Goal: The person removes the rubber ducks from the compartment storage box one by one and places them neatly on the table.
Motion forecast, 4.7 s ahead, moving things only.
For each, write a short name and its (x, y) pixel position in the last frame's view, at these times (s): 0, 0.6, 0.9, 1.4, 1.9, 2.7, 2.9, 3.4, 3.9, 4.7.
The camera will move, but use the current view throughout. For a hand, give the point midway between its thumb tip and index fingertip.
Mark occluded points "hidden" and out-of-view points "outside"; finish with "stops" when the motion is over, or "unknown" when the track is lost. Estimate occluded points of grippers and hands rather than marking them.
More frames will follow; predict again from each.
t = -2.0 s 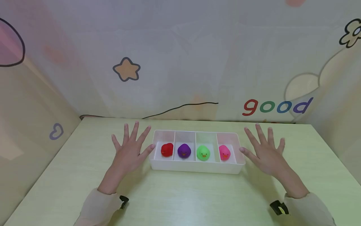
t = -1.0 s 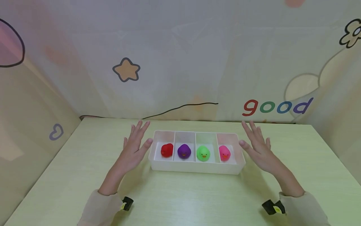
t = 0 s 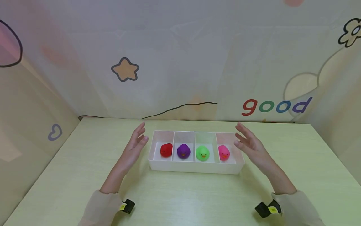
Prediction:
pink rubber duck: (224, 153) (224, 153) (224, 153) (223, 153) (222, 152) (232, 146) (238, 146) (254, 149) (256, 161) (251, 168)
left hand: (150, 129) (156, 135) (159, 139) stops
right hand: (234, 131) (225, 140) (220, 145) (218, 149) (219, 150) (230, 144) (237, 144) (253, 147) (253, 157) (249, 164)

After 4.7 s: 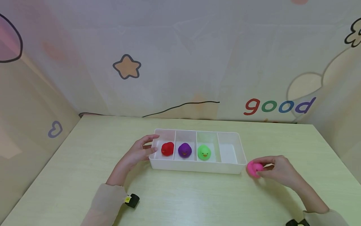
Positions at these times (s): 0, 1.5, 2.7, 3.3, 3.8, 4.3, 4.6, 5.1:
right hand: (250, 164) (251, 158) (223, 145) (209, 144) (203, 145) (203, 149) stops

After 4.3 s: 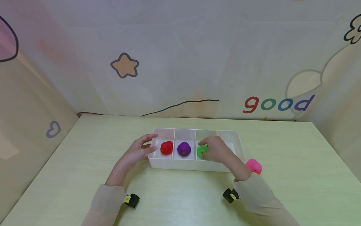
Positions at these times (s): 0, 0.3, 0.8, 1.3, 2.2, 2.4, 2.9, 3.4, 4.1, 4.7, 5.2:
green rubber duck: (202, 151) (202, 151) (201, 151) (204, 149) (219, 143) (225, 144) (243, 146) (261, 149) (271, 161) (272, 168) (270, 169)
right hand: (202, 148) (203, 148) (203, 147) (204, 145) (220, 141) (226, 141) (243, 142) (259, 146) (268, 157) (269, 164) (267, 166)

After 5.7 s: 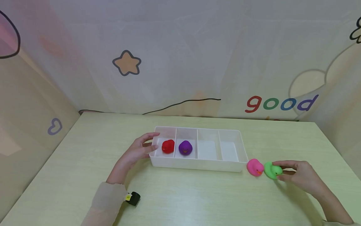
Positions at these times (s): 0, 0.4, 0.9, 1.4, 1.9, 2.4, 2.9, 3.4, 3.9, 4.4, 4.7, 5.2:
purple rubber duck: (186, 148) (186, 148) (186, 148) (186, 148) (186, 148) (186, 148) (186, 148) (182, 148) (181, 149) (181, 145) (183, 142) (195, 138)
right hand: (269, 167) (269, 160) (253, 151) (230, 143) (209, 140) (189, 140) (183, 140) (185, 147) (187, 147) (183, 146) (185, 141) (197, 136)

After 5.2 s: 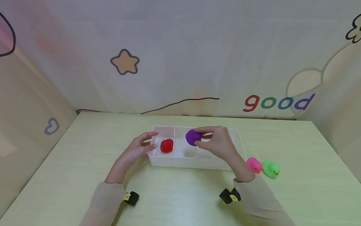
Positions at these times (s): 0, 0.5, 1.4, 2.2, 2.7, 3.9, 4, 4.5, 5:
purple rubber duck: (193, 137) (217, 137) (258, 145) (282, 154) (289, 162) (287, 169) stops
right hand: (196, 135) (219, 135) (258, 141) (278, 150) (284, 156) (282, 167) (282, 167) (280, 166) (278, 156)

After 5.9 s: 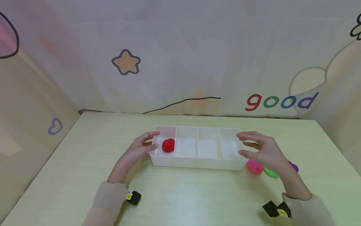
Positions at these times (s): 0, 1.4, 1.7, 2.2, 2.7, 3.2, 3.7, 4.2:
red rubber duck: (168, 145) (168, 145) (168, 145) (163, 148) (162, 146) (161, 144) (161, 142) (171, 138)
right hand: (236, 141) (167, 142) (163, 142) (163, 145) (161, 146) (160, 145) (161, 144) (170, 137)

